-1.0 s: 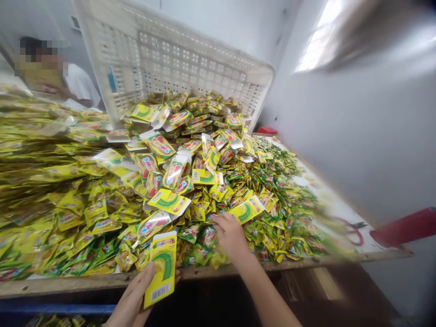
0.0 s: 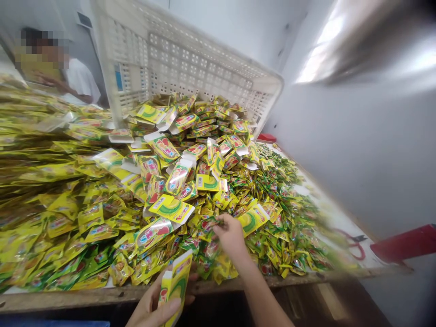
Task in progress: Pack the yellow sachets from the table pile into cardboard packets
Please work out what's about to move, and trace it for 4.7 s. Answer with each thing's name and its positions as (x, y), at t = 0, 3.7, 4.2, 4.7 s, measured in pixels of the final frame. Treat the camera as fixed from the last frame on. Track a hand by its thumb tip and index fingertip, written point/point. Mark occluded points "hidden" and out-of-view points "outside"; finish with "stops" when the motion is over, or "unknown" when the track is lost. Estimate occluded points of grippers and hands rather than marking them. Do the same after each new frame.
yellow cardboard packet: (175, 287) outside outside hidden
right hand: (214, 226)/(214, 222) outside outside/(214, 321) (240, 266)/(241, 271)

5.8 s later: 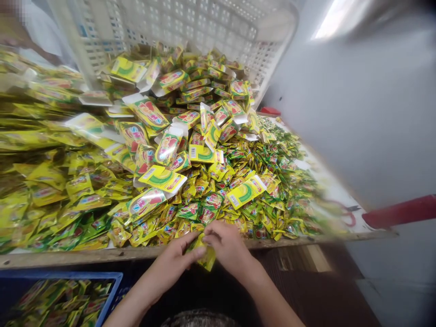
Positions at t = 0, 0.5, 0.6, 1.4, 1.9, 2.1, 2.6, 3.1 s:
yellow cardboard packet: (146, 203) (146, 203) (146, 203) (192, 235) (205, 288) (199, 300) (196, 310) (194, 311)
bunch of yellow sachets: (205, 252) (205, 240) (214, 241) (219, 223) (211, 252) (202, 265) hidden hidden
left hand: (204, 244)/(210, 235) (180, 246)/(183, 220) (161, 222)/(157, 205) (190, 244)/(193, 215) (211, 281)/(212, 259) (210, 293)/(210, 264) (211, 307)/(212, 278) (196, 286)/(202, 276)
right hand: (207, 237)/(205, 238) (207, 249)/(212, 252) (212, 244)/(216, 249) (216, 226)/(222, 235) (211, 258)/(213, 250) (199, 272)/(207, 265) (202, 290)/(201, 298) (201, 291)/(204, 280)

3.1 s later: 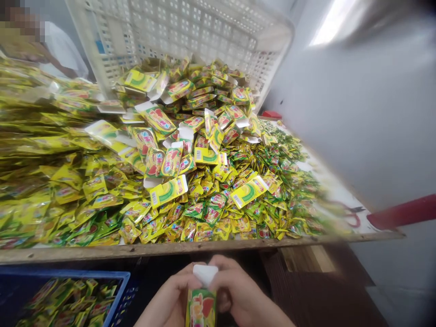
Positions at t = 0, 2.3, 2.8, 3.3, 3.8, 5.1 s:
yellow cardboard packet: (168, 192) (168, 192) (168, 192) (168, 192) (168, 192) (210, 289)
bunch of yellow sachets: hidden (211, 230) (215, 227) (220, 223) (217, 218) (215, 261)
left hand: (204, 280)/(209, 271) (197, 227)/(200, 222) (216, 210)/(212, 207) (214, 219)/(209, 223) (216, 227)/(212, 215) (214, 277)/(217, 264)
right hand: (208, 284)/(211, 274) (219, 229)/(222, 232) unknown

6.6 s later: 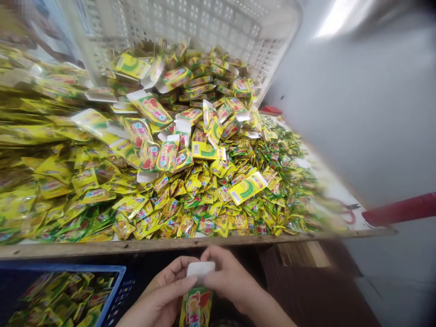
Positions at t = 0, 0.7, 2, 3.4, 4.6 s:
yellow cardboard packet: (247, 188) (247, 188) (247, 188) (257, 180) (216, 269)
bunch of yellow and green sachets: hidden hidden (190, 223) (271, 212) (223, 233)
left hand: (197, 277)/(202, 266) (192, 275)/(199, 266) (147, 253)/(148, 248) (249, 195)/(250, 178) (216, 267)/(219, 245)
right hand: (197, 285)/(202, 270) (203, 272)/(203, 273) (189, 228)/(188, 216) (273, 213)/(268, 212) (220, 242)/(220, 230)

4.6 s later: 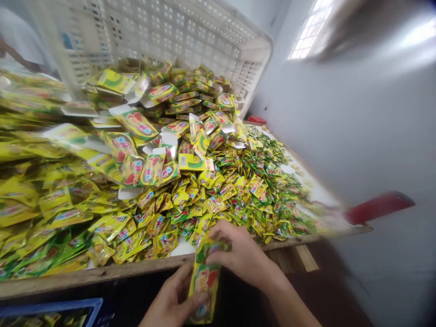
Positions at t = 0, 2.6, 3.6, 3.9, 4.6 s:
yellow cardboard packet: (204, 289) (185, 326) hidden hidden hidden
yellow cardboard packet: (153, 169) (153, 169) (153, 169) (153, 169) (185, 196)
bunch of yellow and green sachets: hidden hidden (170, 225) (168, 233) (223, 187)
left hand: (205, 287)/(208, 262) (188, 308)/(184, 274) unknown
right hand: (209, 258)/(208, 245) (248, 221)/(240, 206) (166, 244)/(167, 247) (165, 251)/(162, 242) (218, 193)/(218, 190)

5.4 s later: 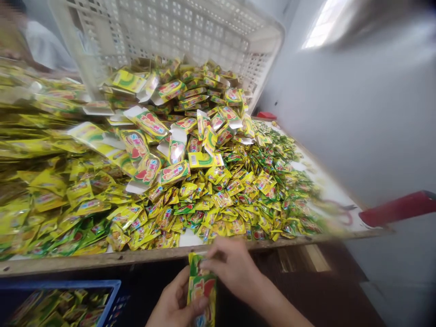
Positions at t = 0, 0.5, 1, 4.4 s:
yellow cardboard packet: (202, 292) (200, 319) (197, 314) hidden
left hand: (210, 296)/(209, 266) (208, 315)/(213, 282) (200, 291)/(209, 275) unknown
right hand: (203, 266)/(208, 265) (198, 323)/(199, 318) (206, 291)/(207, 283) (196, 217)/(202, 216)

